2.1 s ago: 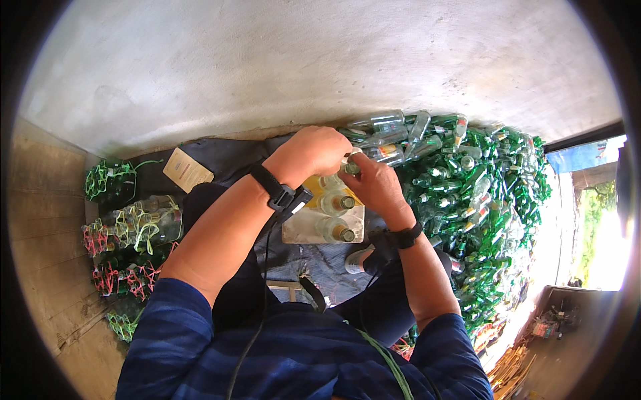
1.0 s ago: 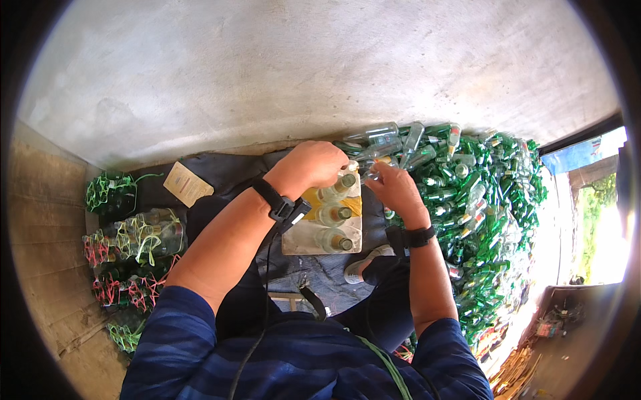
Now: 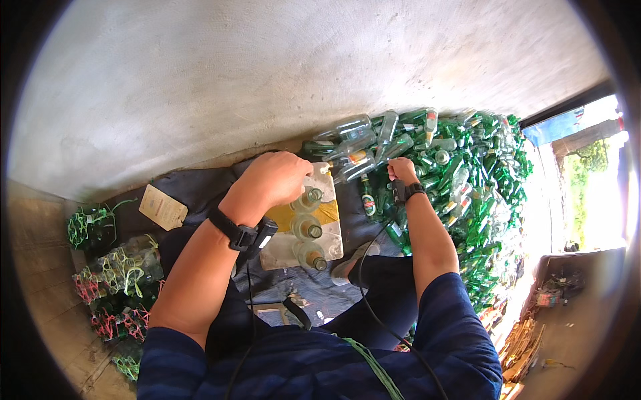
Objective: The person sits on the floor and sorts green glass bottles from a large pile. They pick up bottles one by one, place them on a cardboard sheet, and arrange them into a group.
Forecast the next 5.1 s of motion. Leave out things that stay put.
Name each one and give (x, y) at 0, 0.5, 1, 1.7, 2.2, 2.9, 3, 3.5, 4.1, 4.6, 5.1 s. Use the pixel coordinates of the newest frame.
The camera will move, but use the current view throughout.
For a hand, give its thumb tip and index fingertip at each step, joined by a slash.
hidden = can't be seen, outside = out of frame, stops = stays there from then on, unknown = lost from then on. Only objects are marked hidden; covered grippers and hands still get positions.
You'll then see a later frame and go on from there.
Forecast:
clear glass bottle: (387, 131) (387, 131) (387, 131) (384, 128) (382, 132) (335, 165) (323, 170) (303, 173) (297, 177) stops
left hand: (296, 185)/(301, 177) (297, 186)/(301, 172) (300, 183)/(304, 169) (298, 185)/(303, 172) (291, 157)/(295, 147) (282, 160)/(288, 152) (282, 158)/(288, 155) (289, 163)/(289, 155) (285, 163)/(288, 156) (285, 165)/(290, 156) (287, 169)/(291, 158)
right hand: (388, 160)/(389, 163) (376, 162)/(374, 165) (373, 159)/(377, 166) (378, 147)/(385, 147) (396, 144)/(400, 150) (347, 152)/(359, 151) (341, 149)/(353, 148) (321, 153)/(332, 146) (311, 163)/(319, 151) (305, 166)/(316, 153) (307, 167)/(314, 152)

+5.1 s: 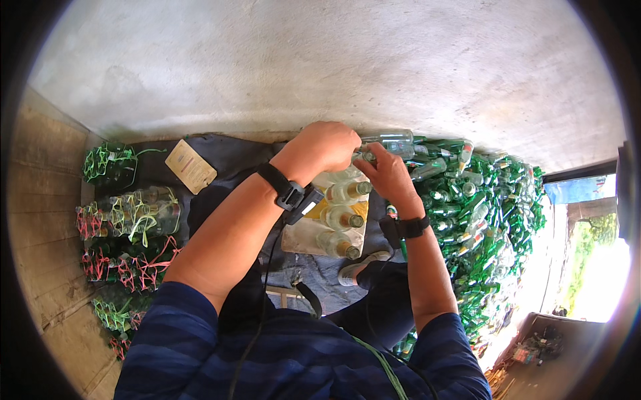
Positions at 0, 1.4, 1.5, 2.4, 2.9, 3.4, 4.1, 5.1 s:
left hand: (341, 159)/(346, 150) (342, 162)/(347, 151) (342, 162)/(346, 150) (336, 159)/(343, 146) (332, 160)/(337, 148) (330, 158)/(335, 145) (330, 158)/(336, 145) (326, 165)/(331, 152)
right hand: (358, 162)/(368, 150) (435, 160)/(438, 156) (435, 160)/(438, 157) (432, 186)/(433, 186) (380, 255)/(381, 254) (376, 275)/(377, 277) (378, 217)/(376, 222) (373, 176)/(372, 188)

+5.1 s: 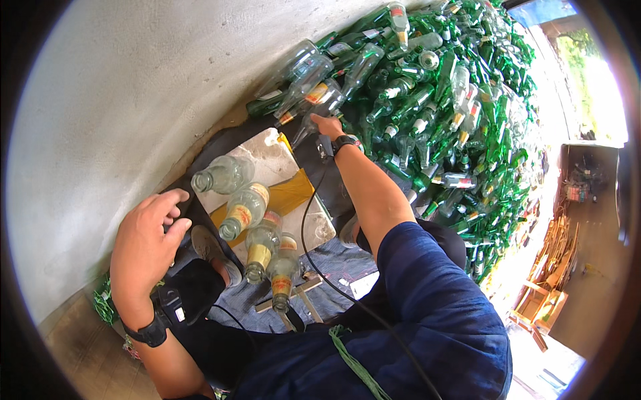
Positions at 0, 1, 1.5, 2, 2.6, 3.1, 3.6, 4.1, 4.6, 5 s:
clear glass bottle: (320, 115) (356, 120) outside hidden (112, 339) (156, 364) (187, 387) (207, 372) (220, 345) (227, 336)
left hand: (185, 222)/(182, 196) (174, 200)/(169, 168) (189, 270)/(154, 270) (164, 297)/(123, 204) (33, 249)/(62, 240) (96, 288)/(107, 283) (204, 287)/(197, 269) (226, 287)/(230, 271) (236, 273)/(232, 266) (239, 272)/(247, 259)
right hand: (310, 115)/(320, 126) (373, 39)/(347, 54) (212, 287)/(198, 266) (182, 296)/(168, 225) (195, 309)/(198, 254) (223, 308)/(205, 267) (256, 232)/(254, 201) (266, 231)/(269, 198) (268, 225)/(273, 193) (273, 214)/(274, 185)

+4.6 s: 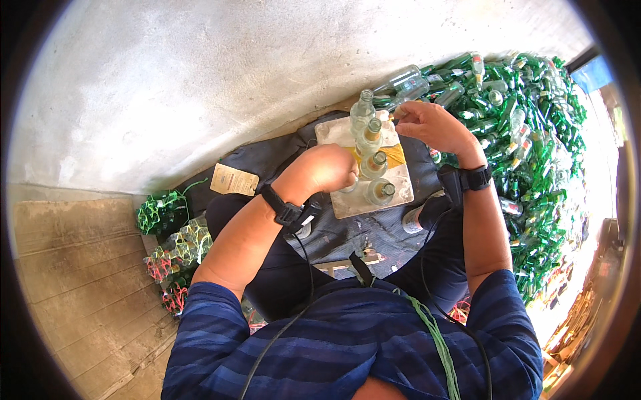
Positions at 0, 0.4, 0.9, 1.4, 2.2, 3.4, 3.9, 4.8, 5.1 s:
left hand: (349, 178)/(343, 177) (351, 179)/(356, 176) (355, 180)/(352, 178) (361, 185)/(355, 180) (363, 185)/(352, 180) (333, 80)/(336, 85) (306, 50)/(321, 61) (334, 71)/(329, 75) (340, 72)/(334, 77)
right hand: (399, 129)/(401, 119) (401, 127)/(401, 117) (402, 128)/(403, 118) (401, 131)/(402, 121) (400, 132)/(402, 123) (439, 114)/(443, 110) (434, 119)/(436, 114) (417, 120)/(414, 122) (424, 126)/(421, 129)

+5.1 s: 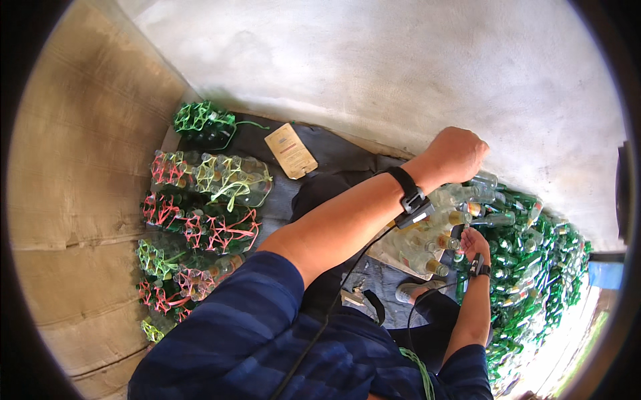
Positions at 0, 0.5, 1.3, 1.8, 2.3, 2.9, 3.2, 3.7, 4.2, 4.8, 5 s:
clear glass bottle: (479, 195) (479, 195) (479, 195) (483, 197) (497, 210) (493, 171) (475, 173) (447, 196) (433, 211) (429, 218) (427, 219)
left hand: (479, 161)/(471, 159) (468, 162)/(463, 161) (459, 167)/(458, 165) (464, 171)/(464, 167) (477, 167)/(473, 165) (490, 197)/(514, 187) (475, 185)/(474, 167) (461, 202)/(459, 178) (446, 201)/(443, 188) (441, 212)/(439, 202) (439, 217)/(432, 208)
right hand: (473, 228)/(469, 229) (465, 223)/(462, 224) (442, 194)/(443, 188) (453, 195)/(456, 195) (500, 209)/(495, 208) (520, 202)/(508, 206) (522, 192)/(509, 181) (510, 205)/(504, 202) (510, 209)/(504, 208) stops

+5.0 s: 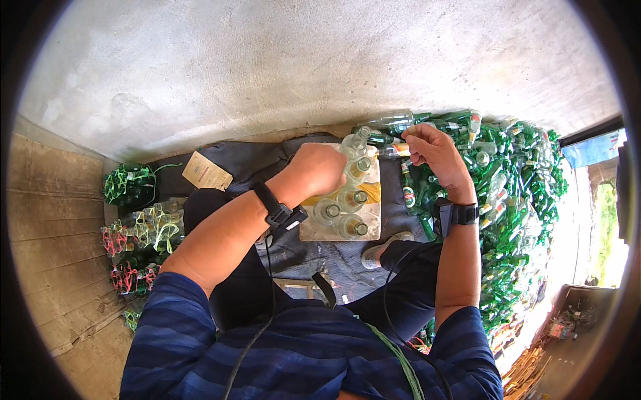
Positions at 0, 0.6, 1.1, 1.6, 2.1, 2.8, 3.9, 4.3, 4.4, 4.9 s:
left hand: (340, 177)/(330, 171) (338, 180)/(326, 178) (342, 185)/(324, 179) (339, 177)/(325, 179) (340, 182)/(324, 178) (336, 154)/(326, 148) (336, 147)/(328, 144) (335, 145)/(327, 142) (332, 142)/(327, 140) (339, 143)/(334, 141)
right hand: (409, 137)/(403, 138) (409, 138)/(404, 139) (425, 132)/(419, 133) (438, 128)/(431, 129) (435, 129)/(428, 131) (435, 129)/(431, 135) (443, 138)/(439, 140) (440, 153)/(439, 155) (440, 157)/(440, 159) (448, 168)/(450, 163)

